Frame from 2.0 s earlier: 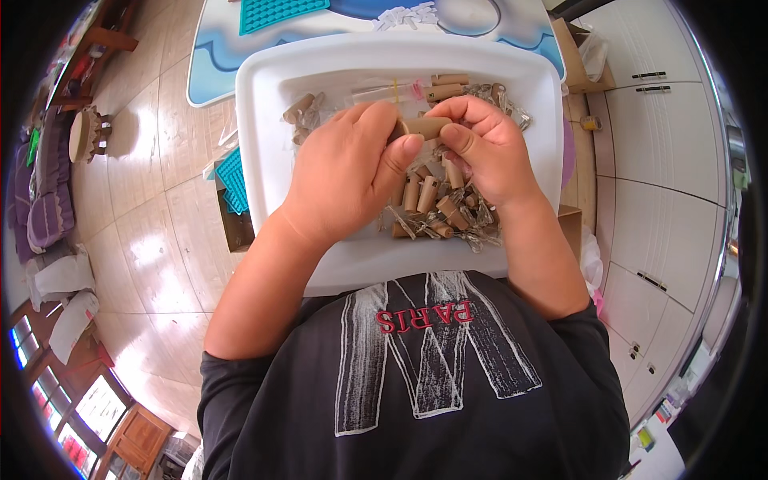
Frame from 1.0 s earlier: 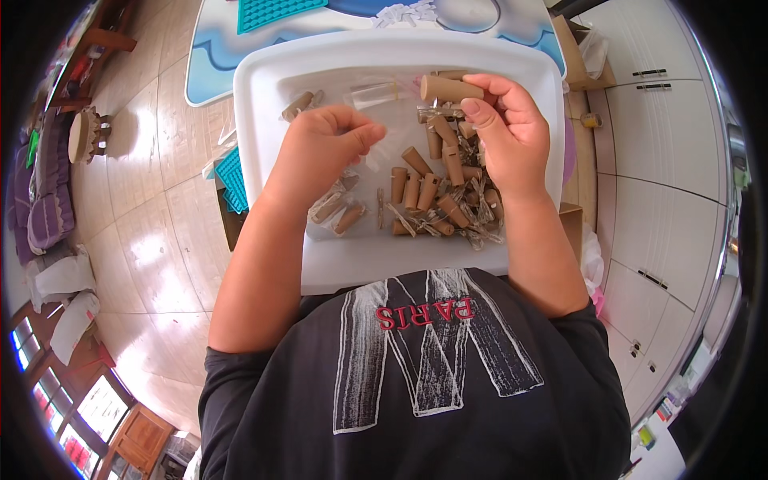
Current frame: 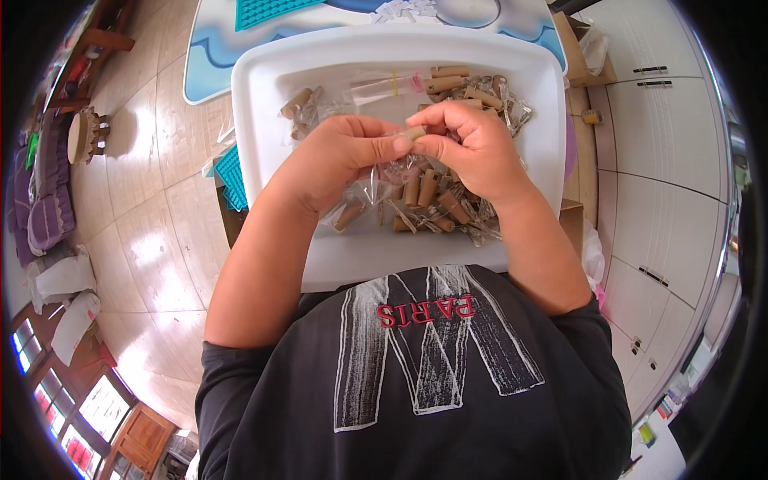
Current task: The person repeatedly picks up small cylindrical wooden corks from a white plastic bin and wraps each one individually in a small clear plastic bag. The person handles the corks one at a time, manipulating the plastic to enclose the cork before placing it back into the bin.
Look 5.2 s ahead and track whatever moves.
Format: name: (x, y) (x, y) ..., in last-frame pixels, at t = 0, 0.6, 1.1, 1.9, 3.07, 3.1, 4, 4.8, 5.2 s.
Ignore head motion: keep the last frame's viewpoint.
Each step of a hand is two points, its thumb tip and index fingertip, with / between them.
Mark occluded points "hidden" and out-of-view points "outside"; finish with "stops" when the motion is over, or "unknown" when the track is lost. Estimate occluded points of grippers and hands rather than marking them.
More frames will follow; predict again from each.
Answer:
wooden cork keychain: (410, 136) (401, 128) (398, 129) (392, 138) (397, 131) (397, 132) (404, 142) (311, 158) hidden
small clear plastic bag: (384, 170) (406, 151) (401, 147) (397, 142) (402, 131) (402, 131) (415, 143) (316, 161) hidden
left hand: (405, 139)/(412, 138) (399, 124)/(409, 122) (397, 125)/(406, 122) (391, 109)/(404, 108) (385, 108)/(392, 104) (384, 108)/(391, 104) (385, 112)/(392, 112) (465, 167)/(435, 155) (412, 101)/(419, 103)
right hand: (417, 142)/(415, 121) (431, 118)/(434, 105) (436, 124)/(440, 122) (420, 124)/(414, 117) (463, 90)/(455, 98) (451, 96)/(444, 102) (434, 105)/(426, 115) (503, 69)/(487, 73) (492, 73)/(472, 80)

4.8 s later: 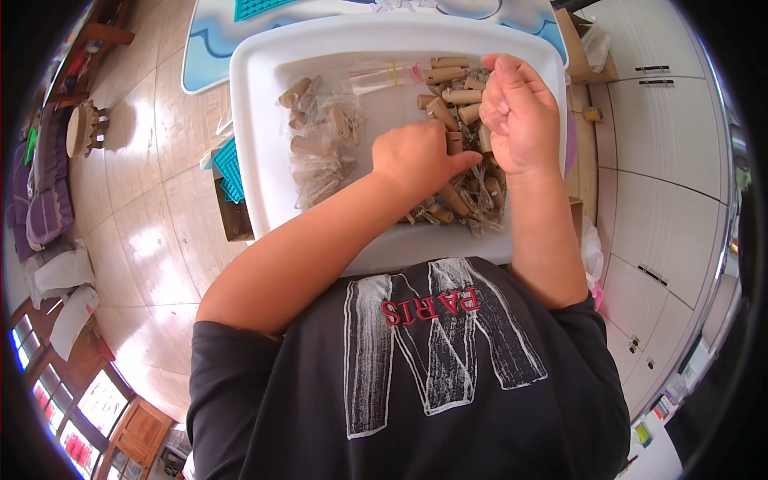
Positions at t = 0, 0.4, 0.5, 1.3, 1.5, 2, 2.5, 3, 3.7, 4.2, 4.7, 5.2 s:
wooden cork keychain: hidden (420, 108) (403, 88) (401, 89) (390, 75) (420, 93) (413, 94) (415, 94) (421, 92) (461, 61) (494, 60) (474, 57)
left hand: (464, 159)/(435, 147) (412, 91)/(418, 93) (389, 75)/(398, 74) (397, 78)/(392, 82) (382, 68)/(383, 76) (404, 83)/(408, 91) (401, 90)/(402, 88) (396, 86)/(402, 86) (396, 78)/(410, 86) (356, 47)/(356, 51) (357, 75)/(349, 71) (351, 66)/(347, 63)
right hand: (504, 60)/(487, 64) (493, 64)/(473, 71) (493, 64)/(465, 79) (477, 78)/(478, 76) (455, 103)/(455, 98) (441, 104)/(437, 81) (453, 97)/(455, 100) (453, 96)/(451, 95) (443, 94)/(437, 86) (489, 71)/(472, 67) (505, 85)/(468, 63) (499, 71)/(483, 60)

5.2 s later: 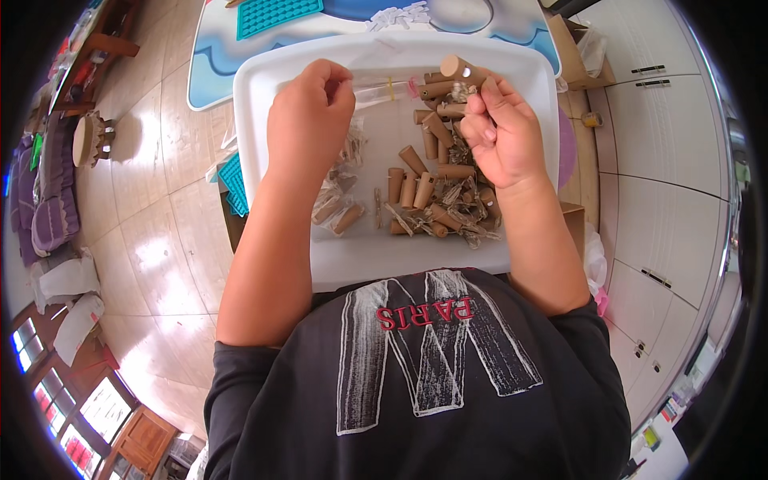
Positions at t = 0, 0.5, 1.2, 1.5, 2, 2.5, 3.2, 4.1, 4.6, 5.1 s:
wooden cork keychain: (464, 71) (466, 77) (411, 140) (405, 123) (404, 127) (390, 135) (401, 136) stops
small clear plastic bag: (358, 94) (389, 135) (386, 172) (398, 152) (399, 153) (390, 142) (404, 139) (401, 130) (411, 135) (408, 135)
left hand: (347, 84)/(344, 81) (383, 122)/(374, 123) (412, 141)/(410, 139) (407, 124)/(408, 123) (408, 133)/(412, 132) (397, 113)/(405, 108) (403, 109)/(413, 104) (391, 102)/(400, 98) (391, 102)/(401, 100) (379, 106)/(395, 112)
right hand: (489, 84)/(474, 74) (480, 93)/(486, 74) (423, 140)/(416, 126) (434, 119)/(433, 109) (437, 117)/(437, 114) (417, 134)/(417, 129) (429, 114)/(430, 103) (486, 81)/(476, 85) (439, 106)/(434, 105) (449, 94)/(435, 106)

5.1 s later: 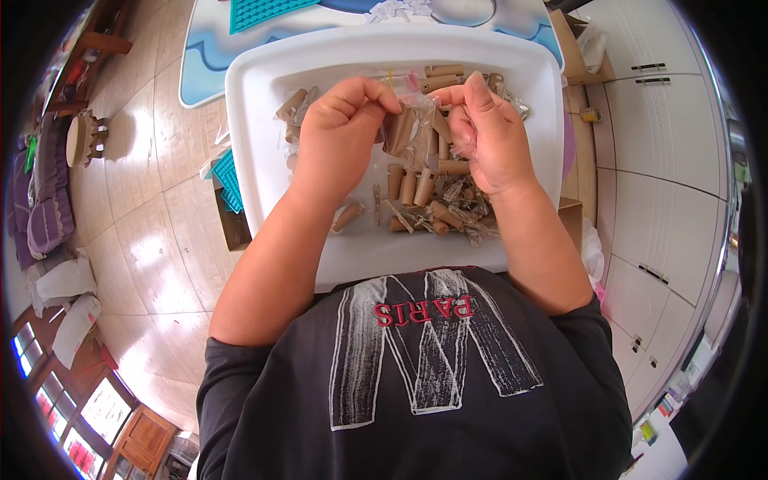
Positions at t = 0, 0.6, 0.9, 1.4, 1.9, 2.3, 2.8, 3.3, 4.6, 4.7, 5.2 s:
wooden cork keychain: (401, 131) (358, 117) (281, 109) stops
small clear plastic bag: (412, 132) (366, 119) (290, 114) stops
wooden cork keychain: hidden hidden hidden hidden (420, 105) (424, 109) (410, 87) (402, 81) (439, 85) (441, 85) (466, 71)
small clear plastic bag: hidden hidden hidden hidden hidden hidden hidden hidden hidden (368, 94) (377, 109)
left hand: (380, 101)/(397, 108) (353, 88)/(349, 65) (382, 109)/(394, 93) (428, 141)/(434, 112) (412, 107)/(407, 93) (407, 95)/(414, 94) (378, 75)/(396, 81) (370, 73)/(389, 79) (367, 84)/(357, 66) (357, 91)/(351, 77) (365, 90)/(360, 94)
right hand: (454, 90)/(439, 102) (443, 92)/(433, 93) (507, 65)/(483, 65) (529, 63)/(502, 62) (435, 117)/(437, 99) (440, 108)/(443, 104) (477, 74)/(440, 105) (468, 86)/(456, 95) (463, 86)/(449, 77) (464, 86)/(451, 75) (472, 86)/(478, 64)

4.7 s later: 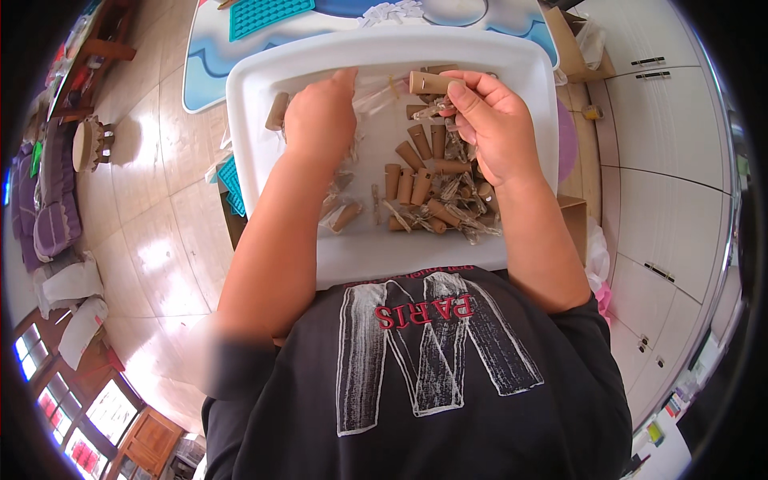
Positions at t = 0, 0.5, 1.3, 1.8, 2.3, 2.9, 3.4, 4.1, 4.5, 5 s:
wooden cork keychain: (433, 84) (456, 70) (419, 107) (409, 114) (391, 123) (403, 128) (417, 145) (398, 125) (409, 131) (405, 131)
small clear plastic bag: (365, 96) (372, 110) (379, 146) (386, 151) (388, 136) (407, 134) (421, 147) (406, 124) (417, 130) (414, 130)
left hand: (354, 93)/(349, 80) (359, 92)/(355, 95) (396, 121)/(392, 118) (405, 121)/(408, 119) (398, 111)/(400, 95) (401, 100)/(409, 93) (419, 116)/(426, 105) (389, 94)/(396, 91) (383, 94)/(394, 92) (383, 99)/(393, 98)
right hand: (455, 84)/(443, 75) (463, 84)/(468, 62) (433, 112)/(425, 90) (425, 114)/(425, 105) (416, 124)/(416, 111) (424, 107)/(434, 109) (428, 106)/(430, 98) (445, 91)/(441, 93) (443, 95)/(439, 101) (431, 97)/(426, 104)

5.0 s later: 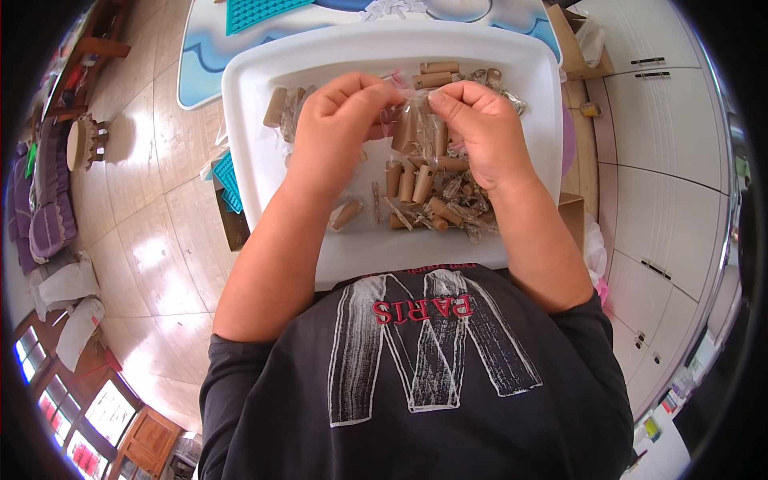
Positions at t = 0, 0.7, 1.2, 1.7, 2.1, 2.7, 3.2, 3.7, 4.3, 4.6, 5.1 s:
wooden cork keychain: (407, 128) (296, 169) stops
small clear plastic bag: (418, 127) (298, 166) stops
wooden cork keychain: (392, 179) (399, 160) (404, 145) (406, 139) (403, 129) (406, 135) (425, 145) (419, 138) (407, 107) (419, 132) (416, 117)
left hand: (386, 95)/(396, 95) (424, 202)/(430, 190) (425, 123)/(424, 112) (424, 113)/(424, 112) (410, 103)/(412, 100) (417, 106)/(410, 100) (423, 100)/(449, 120) (426, 125)/(429, 121) (403, 95)/(408, 103) (422, 114)/(427, 121) (423, 114)/(428, 110)
right hand: (435, 94)/(429, 100) (510, 59)/(490, 62) (455, 90)/(438, 99) (436, 100)/(444, 107) (431, 113)/(434, 115) (426, 122)/(424, 112) (490, 75)/(492, 77) (494, 75)/(494, 78) (456, 95)/(461, 95) (479, 81)/(477, 82) (493, 73)/(491, 76)

